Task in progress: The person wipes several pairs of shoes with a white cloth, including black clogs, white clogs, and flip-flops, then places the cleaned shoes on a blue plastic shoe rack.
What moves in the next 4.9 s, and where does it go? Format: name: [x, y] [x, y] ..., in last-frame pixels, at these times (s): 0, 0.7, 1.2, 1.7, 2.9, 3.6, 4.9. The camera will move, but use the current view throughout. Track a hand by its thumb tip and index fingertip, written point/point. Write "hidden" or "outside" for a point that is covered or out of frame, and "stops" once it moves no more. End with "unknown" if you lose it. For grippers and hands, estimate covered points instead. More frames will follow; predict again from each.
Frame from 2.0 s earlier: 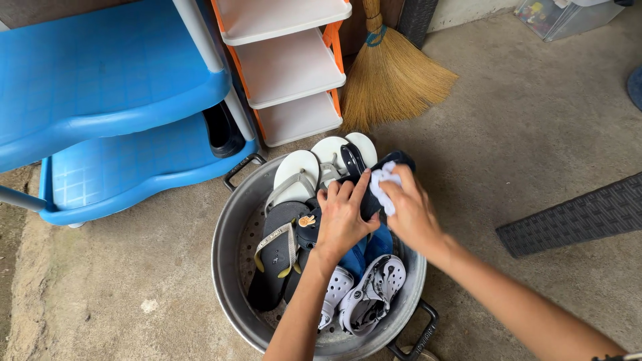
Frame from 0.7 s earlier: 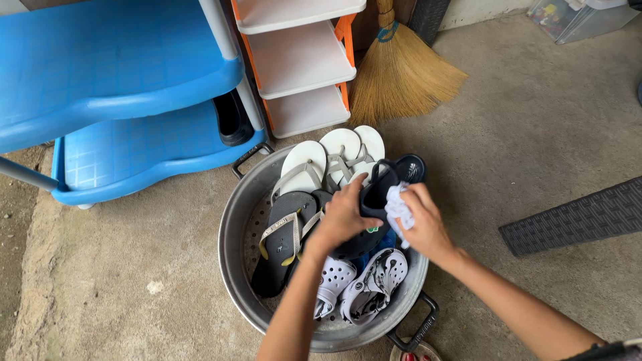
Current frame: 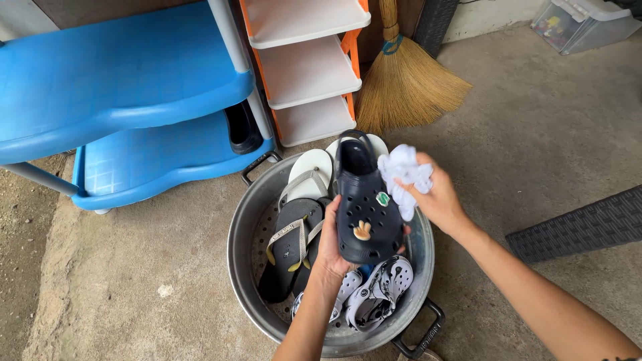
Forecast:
dark navy clog with charms: [365, 203] [334, 180] [341, 177] [341, 173] [344, 189] [361, 233] [311, 189]
white cloth: [404, 176] [364, 213] [395, 236] [361, 241] [413, 150] [398, 194] [355, 169]
left hand: [337, 199]/[372, 199] [315, 182]/[342, 178] [327, 179]/[353, 181] [324, 183]/[334, 173] [319, 191]/[355, 201] [342, 220]/[360, 232] [288, 192]/[320, 187]
right hand: [397, 182]/[399, 163] [376, 222]/[356, 205] [382, 239]/[373, 224] [371, 248]/[353, 241] [416, 155]/[428, 130] [392, 220]/[376, 210] [357, 179]/[356, 167]

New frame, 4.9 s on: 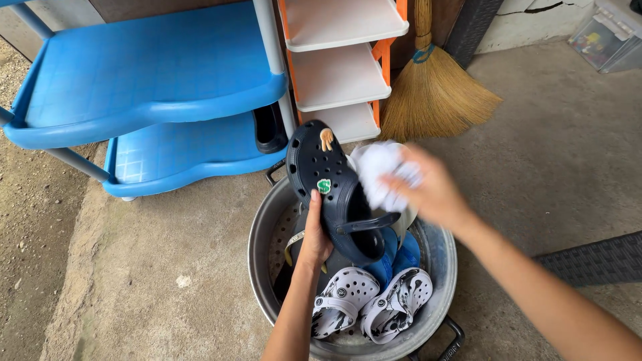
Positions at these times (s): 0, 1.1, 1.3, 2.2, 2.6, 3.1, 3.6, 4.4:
dark navy clog with charms: [334, 191] [358, 203] [361, 201] [387, 204] [372, 193] [392, 191] [407, 196] [435, 218]
white cloth: [383, 173] [393, 220] [393, 194] [415, 195] [381, 212] [411, 209] [394, 232] hidden
left hand: [312, 192]/[343, 189] [346, 186]/[351, 184] [347, 180]/[361, 182] [378, 196]/[374, 185] [358, 185]/[357, 172] [375, 207]/[354, 172] [340, 183]/[338, 185] [382, 172]/[382, 177]
right hand: [384, 183]/[384, 172] [410, 212]/[394, 202] [414, 208]/[397, 189] [423, 179]/[398, 179] [382, 208]/[372, 213] [402, 217]/[390, 205] [398, 241]/[386, 217] [408, 248]/[388, 221]

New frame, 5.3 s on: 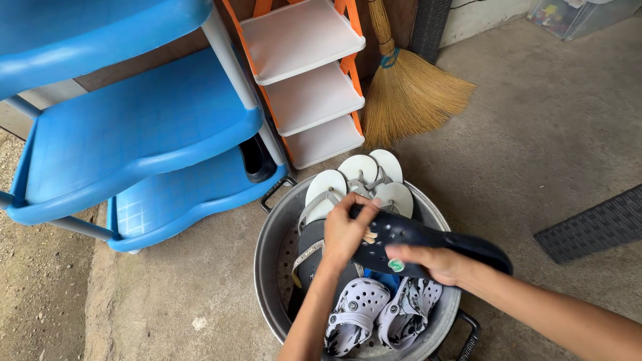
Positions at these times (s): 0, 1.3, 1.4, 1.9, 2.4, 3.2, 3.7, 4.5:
dark navy clog with charms: [421, 241] [344, 232] [344, 229] [386, 218] [352, 205] [398, 202] [385, 193] [417, 228]
white cloth: hidden [405, 191] [390, 204] [413, 205] [377, 190] hidden hidden hidden
left hand: [374, 207]/[369, 212] [294, 221]/[298, 228] [296, 219]/[297, 225] [332, 217]/[333, 223] [304, 213]/[306, 215] [342, 208]/[340, 206] [330, 191]/[330, 191] [351, 194]/[360, 201]
right hand: [392, 248]/[378, 240] [441, 176]/[430, 172] [407, 204]/[404, 195] [384, 251]/[370, 231] [414, 184]/[405, 171] [418, 223]/[385, 204] [413, 226]/[406, 195] [402, 277]/[380, 257]

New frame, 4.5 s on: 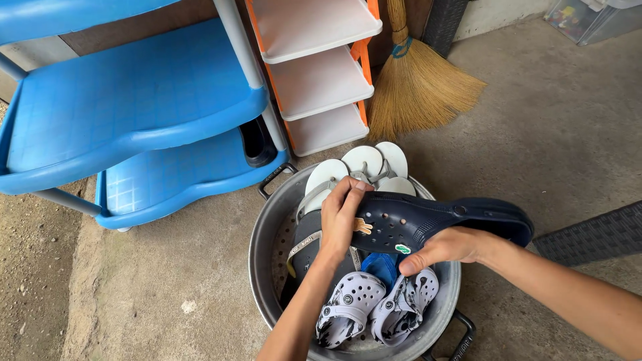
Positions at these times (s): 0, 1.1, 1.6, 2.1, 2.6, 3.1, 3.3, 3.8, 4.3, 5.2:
dark navy clog with charms: [426, 223] [384, 220] [342, 215] [304, 212] [333, 217] [372, 242] [360, 225] [372, 236] [379, 251] [354, 241]
white cloth: hidden hidden [362, 223] [390, 238] [386, 245] [352, 155] [362, 180] [402, 227] [410, 200] [386, 192]
left hand: [361, 184]/[369, 193] [328, 169]/[336, 172] [302, 193]/[323, 184] [266, 194]/[294, 183] [283, 193]/[321, 182] [319, 187]/[364, 185] [308, 189]/[350, 183] [336, 198]/[370, 201] [355, 199]/[377, 199] [327, 208]/[336, 202]
right hand: [409, 272]/[385, 250] [386, 216]/[377, 215] [364, 222]/[353, 218] [462, 255]/[454, 255] [398, 236]/[389, 229] [356, 199]/[344, 167] [371, 211]/[356, 193] [384, 216]/[383, 209] [360, 190]/[355, 183] [392, 224]/[376, 200]

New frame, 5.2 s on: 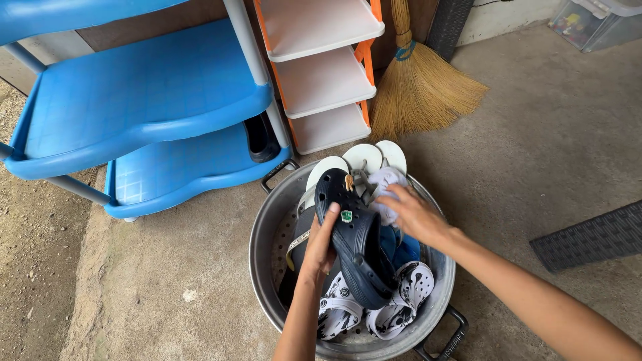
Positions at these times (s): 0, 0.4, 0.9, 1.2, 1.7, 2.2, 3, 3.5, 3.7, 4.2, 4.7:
dark navy clog with charms: [354, 239] [372, 243] [369, 165] [334, 198] [295, 205] [257, 183] [229, 162] [240, 150] [228, 155] stops
white cloth: [387, 193] [376, 167] [395, 95] [310, 150] [368, 187] [304, 206] [321, 214] [336, 224] [342, 217] [398, 211] [416, 224]
white clog with black marbling: [339, 309] [339, 309] [339, 309] [339, 309] [339, 309] [339, 309] [339, 309] [339, 309] [339, 309] [339, 309] [359, 307]
left hand: [329, 206]/[339, 201] [372, 209]/[363, 193] [367, 176]/[355, 142] [335, 195]/[320, 176] [260, 197]/[247, 190] [277, 204]/[232, 202] [218, 158]/[203, 145] [234, 143]/[218, 134] [256, 147]/[246, 133] [349, 233]/[345, 230] [372, 305]/[347, 265]
right hand: [393, 224]/[378, 201] [386, 173]/[393, 157] [392, 64]/[374, 79] [313, 147]/[308, 141] [370, 172]/[367, 173] [297, 215]/[298, 191] [316, 196]/[317, 191] [327, 207]/[331, 203] [334, 201]/[342, 190] [369, 197]/[380, 188] [396, 200]/[389, 204]

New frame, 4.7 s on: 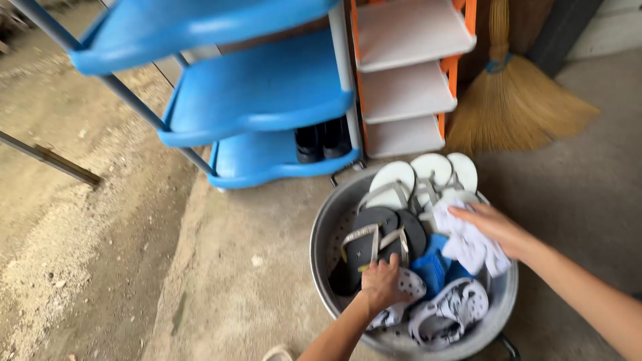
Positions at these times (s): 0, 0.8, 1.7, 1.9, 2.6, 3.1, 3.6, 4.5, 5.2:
white cloth: [469, 237] [443, 197] [448, 213] [437, 180] [421, 181] [438, 194] [453, 186] [443, 216] [405, 221]
white clog with black marbling: [397, 298] [389, 210] [381, 197] [388, 205] [403, 210] [411, 213] [420, 214] [410, 221] [400, 202]
left hand: [409, 304]/[391, 262] [373, 187]/[379, 182] [344, 176]/[377, 175] [360, 180]/[385, 178] [422, 221]/[404, 187] [429, 234]/[403, 191] [428, 223]/[413, 192] [392, 195]/[408, 200] [385, 181]/[399, 168]
right hand: [453, 209]/[444, 212] [446, 178]/[439, 156] [441, 208]/[438, 175] [431, 177]/[429, 160] [410, 173]/[417, 165] [423, 173]/[426, 169] [446, 158]/[448, 153] [421, 210]/[418, 199] [400, 221]/[399, 207]

